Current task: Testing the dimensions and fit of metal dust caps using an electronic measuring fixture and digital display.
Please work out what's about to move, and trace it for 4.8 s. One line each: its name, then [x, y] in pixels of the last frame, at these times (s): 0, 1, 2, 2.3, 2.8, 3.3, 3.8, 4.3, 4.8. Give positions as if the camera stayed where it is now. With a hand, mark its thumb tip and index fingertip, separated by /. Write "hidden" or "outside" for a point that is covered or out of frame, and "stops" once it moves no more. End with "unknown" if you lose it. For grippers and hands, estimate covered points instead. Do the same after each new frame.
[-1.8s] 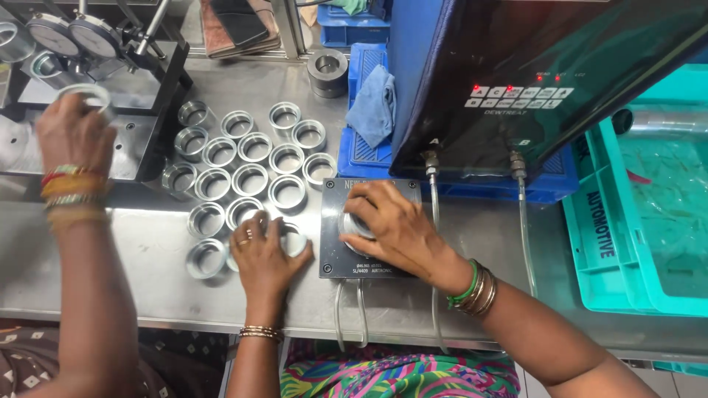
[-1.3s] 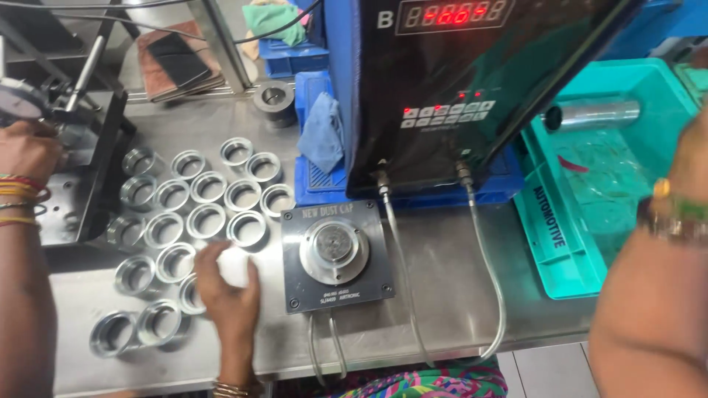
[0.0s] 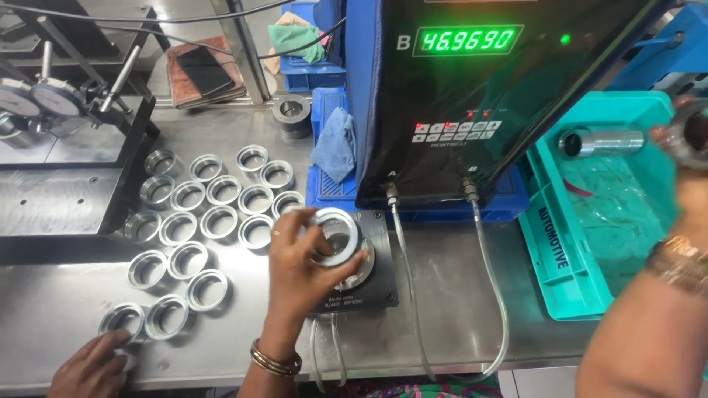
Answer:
silver metal dust cap: [332, 237] [213, 270] [197, 255] stops
silver metal dust cap: [690, 133] [342, 250] [341, 242] [340, 238] [256, 257] [244, 259] [234, 249] stops
silver metal dust cap: hidden hidden hidden [677, 130] [326, 231] [341, 243] [343, 241] [338, 236] [312, 217]
left hand: [358, 256]/[326, 244] [273, 265]/[247, 251] [345, 259]/[310, 216] [365, 258]/[335, 226] [280, 263]/[246, 269] [270, 255]/[249, 255] [376, 256]/[348, 218] [351, 266]/[322, 211] [347, 233]/[312, 201]
right hand: [699, 158]/[689, 139] [675, 87]/[658, 94] [579, 149]/[582, 148] [689, 128]/[682, 118] [301, 254]/[309, 222] [665, 98]/[654, 95] [552, 167]/[573, 136] [541, 168]/[562, 142] [560, 143]/[585, 123]

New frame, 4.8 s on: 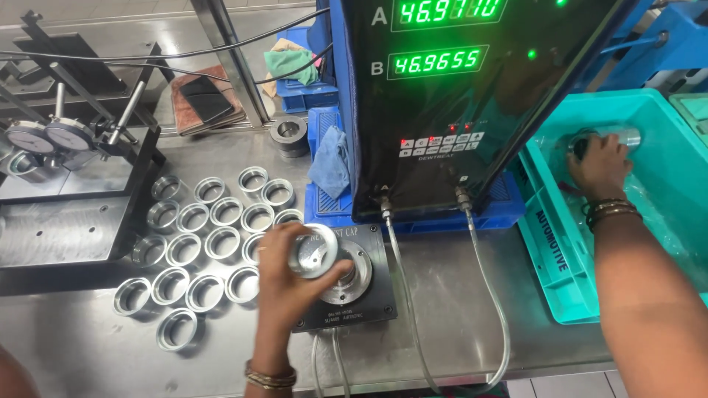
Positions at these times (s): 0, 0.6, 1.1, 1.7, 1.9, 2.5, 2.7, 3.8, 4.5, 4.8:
silver metal dust cap: [206, 293] [206, 293] [206, 293] [160, 292] [133, 301] stops
silver metal dust cap: [313, 250] [278, 295] [261, 286] [220, 254] [171, 275] stops
silver metal dust cap: [586, 147] [621, 154] [372, 248] [334, 261] [334, 261] [333, 268] [333, 269] [217, 279] [199, 290] [199, 290]
silver metal dust cap: hidden hidden hidden hidden hidden [590, 150] [588, 151] hidden [319, 259] [316, 260]
left hand: [349, 265]/[313, 234] [304, 310]/[283, 271] [287, 288]/[263, 262] [232, 284]/[221, 264] [246, 274]/[233, 257] [324, 295]/[306, 248] [346, 300]/[323, 247] [245, 280]/[220, 265] [342, 260]/[323, 234] [347, 273]/[322, 233]
right hand: [567, 157]/[591, 135] [622, 152]/[617, 137] [356, 264]/[372, 238] [436, 196]/[443, 180] unknown

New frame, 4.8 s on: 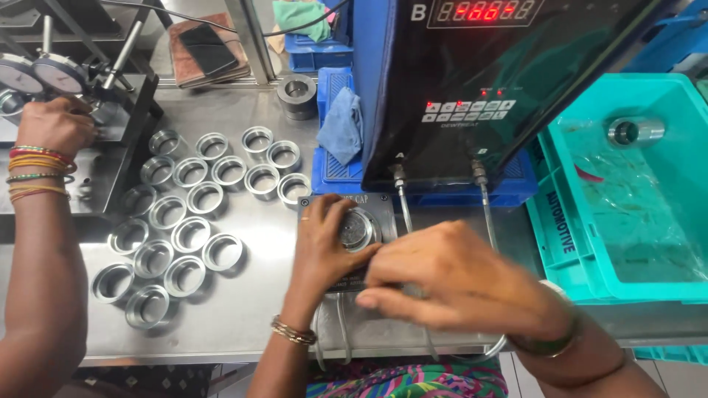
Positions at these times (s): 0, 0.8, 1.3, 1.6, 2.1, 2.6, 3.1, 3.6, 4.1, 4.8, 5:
blue cloth: [341, 126] [341, 126] [341, 126] [341, 126] [353, 127] [352, 217] [344, 274] [365, 202] [406, 232] [320, 265] [251, 237]
silver metal dust cap: [353, 230] [362, 236] [267, 231] [268, 252] [268, 247] stops
left hand: [374, 247]/[351, 203] [386, 266]/[360, 207] [303, 236]/[266, 208] [294, 255]/[269, 228] [353, 112]/[343, 98] [342, 224]/[359, 208] [354, 302]/[344, 266] [378, 216]/[358, 194] [407, 264]/[394, 226] [311, 290]/[304, 267] [264, 224]/[267, 220]
right hand: [373, 292]/[386, 276] [475, 240]/[484, 248] [533, 279]/[546, 286] [532, 313]/[544, 312] [516, 331]/[524, 330] [465, 323]/[470, 313] [470, 327]/[469, 318] [495, 337]/[492, 327] [498, 333]/[495, 324] [490, 331]/[488, 322] [485, 330]/[481, 320]

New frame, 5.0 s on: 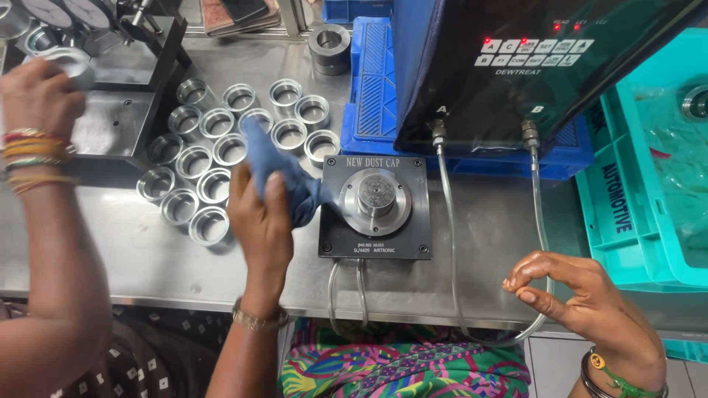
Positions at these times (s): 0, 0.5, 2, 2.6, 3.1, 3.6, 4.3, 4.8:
blue cloth: [282, 175] [326, 179] [386, 210] [408, 226] [339, 172] [359, 295] [351, 254] [356, 241]
left hand: [290, 178]/[292, 176] [363, 217]/[353, 174] [453, 230]/[441, 183] [429, 189]/[427, 173] [322, 183]/[334, 156] [354, 302]/[359, 279] [442, 271]/[424, 276] [314, 190]/[345, 229]
right hand: [519, 298]/[514, 289] [525, 303]/[519, 293] [537, 308]/[529, 298] [544, 308]/[535, 298] [529, 307]/[521, 296] [495, 300]/[484, 287] [470, 307]/[402, 301] [432, 296]/[407, 255]

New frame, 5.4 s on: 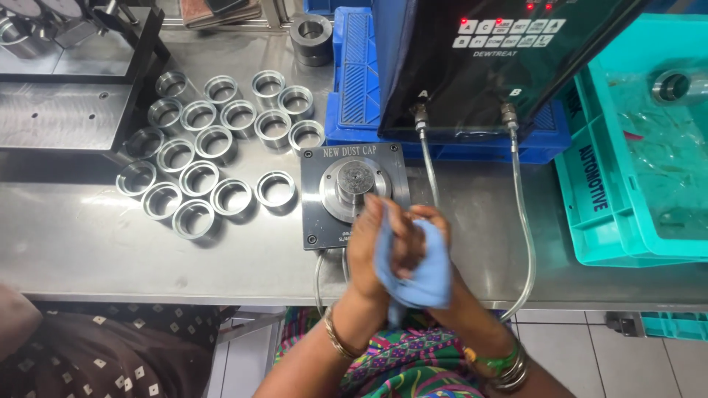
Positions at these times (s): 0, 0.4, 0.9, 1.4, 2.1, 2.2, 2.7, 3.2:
blue cloth: [418, 265] [492, 209] [457, 233] [584, 239] [433, 210] [376, 185] [370, 142] [354, 74]
left hand: [374, 207]/[403, 230] [370, 211]/[400, 184] [491, 383]/[502, 240] [458, 329]/[472, 302] [506, 307]/[497, 237] [476, 254]/[446, 208] [335, 44]/[365, 93] [298, 111]/[302, 91]
right hand: [397, 268]/[416, 214] [539, 174]/[519, 185] [504, 225]/[466, 237] [601, 229]/[532, 238] [468, 241]/[412, 240] [474, 257]/[410, 238] [509, 271]/[479, 276] [543, 306]/[524, 312]

